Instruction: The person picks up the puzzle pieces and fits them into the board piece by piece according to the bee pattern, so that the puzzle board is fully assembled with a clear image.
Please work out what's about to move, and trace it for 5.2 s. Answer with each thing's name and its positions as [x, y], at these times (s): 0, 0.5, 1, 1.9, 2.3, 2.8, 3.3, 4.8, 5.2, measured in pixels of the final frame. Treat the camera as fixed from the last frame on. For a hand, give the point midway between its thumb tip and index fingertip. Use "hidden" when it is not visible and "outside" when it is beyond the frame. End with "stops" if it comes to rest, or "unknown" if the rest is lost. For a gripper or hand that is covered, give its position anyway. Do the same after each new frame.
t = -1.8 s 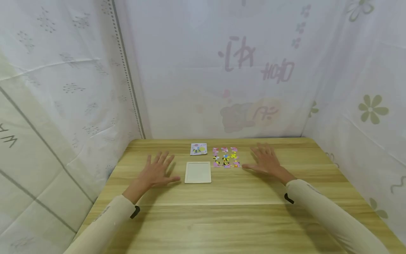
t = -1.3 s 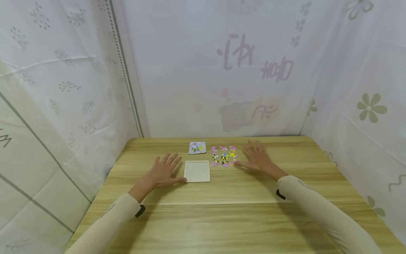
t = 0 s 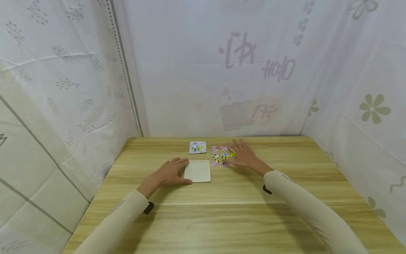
pink corner puzzle piece: [215, 149] [215, 149] [215, 149] [214, 149] [214, 148] [214, 148] [211, 152] [192, 166] [190, 166]
right hand: [222, 152] [217, 150] [215, 149] [212, 148] [211, 148] [212, 149] [208, 152] [188, 167] [186, 166]

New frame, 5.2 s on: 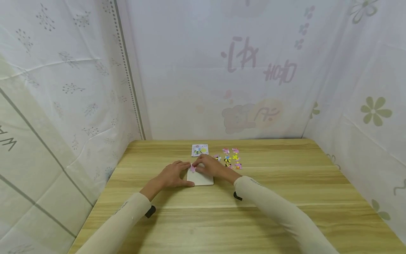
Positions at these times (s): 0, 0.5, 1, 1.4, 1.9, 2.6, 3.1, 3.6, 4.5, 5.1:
pink edge puzzle piece: [226, 151] [226, 151] [226, 151] hidden hidden [226, 151] [224, 151] [217, 155] [207, 165] [206, 165]
right hand: [189, 169] [189, 169] [194, 164] [205, 158] [216, 151] [222, 151] [221, 152] [214, 156] [203, 165] [201, 167]

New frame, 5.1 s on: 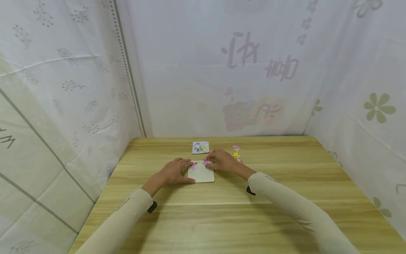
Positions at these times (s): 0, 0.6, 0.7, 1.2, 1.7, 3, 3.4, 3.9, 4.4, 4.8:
right hand: [202, 164] [199, 166] [198, 166] [195, 167] [195, 168] [202, 160] [214, 153] [225, 148] [233, 148] [233, 149]

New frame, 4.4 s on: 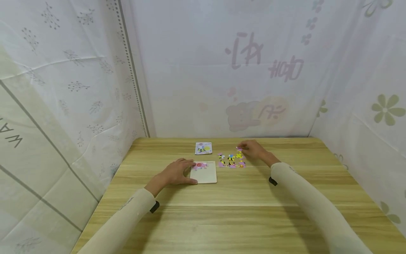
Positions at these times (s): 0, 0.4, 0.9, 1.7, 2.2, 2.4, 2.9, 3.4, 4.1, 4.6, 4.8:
pink and yellow corner puzzle piece: [239, 149] [239, 149] [233, 151] [220, 159] [213, 165] [211, 166] stops
right hand: [236, 149] [236, 151] [230, 153] [217, 162] [210, 165] [208, 166] [206, 168] [206, 166] [219, 157] stops

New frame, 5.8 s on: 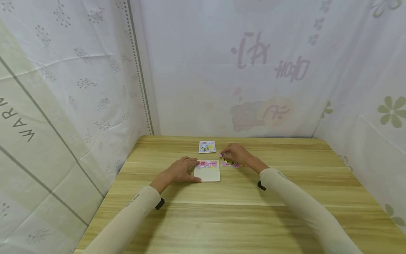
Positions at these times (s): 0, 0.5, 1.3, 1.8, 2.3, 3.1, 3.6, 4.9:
puzzle piece with bee tail and wing: [222, 155] [218, 159] [207, 167] [201, 169] stops
right hand: [218, 156] [214, 162] [204, 168] [197, 171] [194, 172] [194, 172] [197, 170] [230, 153]

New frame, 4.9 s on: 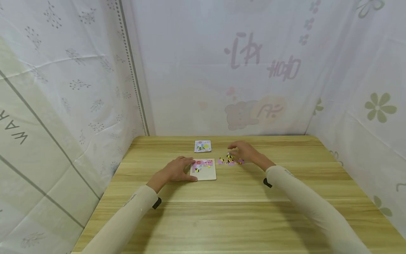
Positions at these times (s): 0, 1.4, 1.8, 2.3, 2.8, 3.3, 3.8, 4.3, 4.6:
puzzle piece with striped bee body: [230, 155] [227, 155] [223, 155] [215, 160] [208, 165] [202, 169] stops
right hand: [225, 152] [224, 156] [220, 156] [213, 162] [206, 166] [200, 170] stops

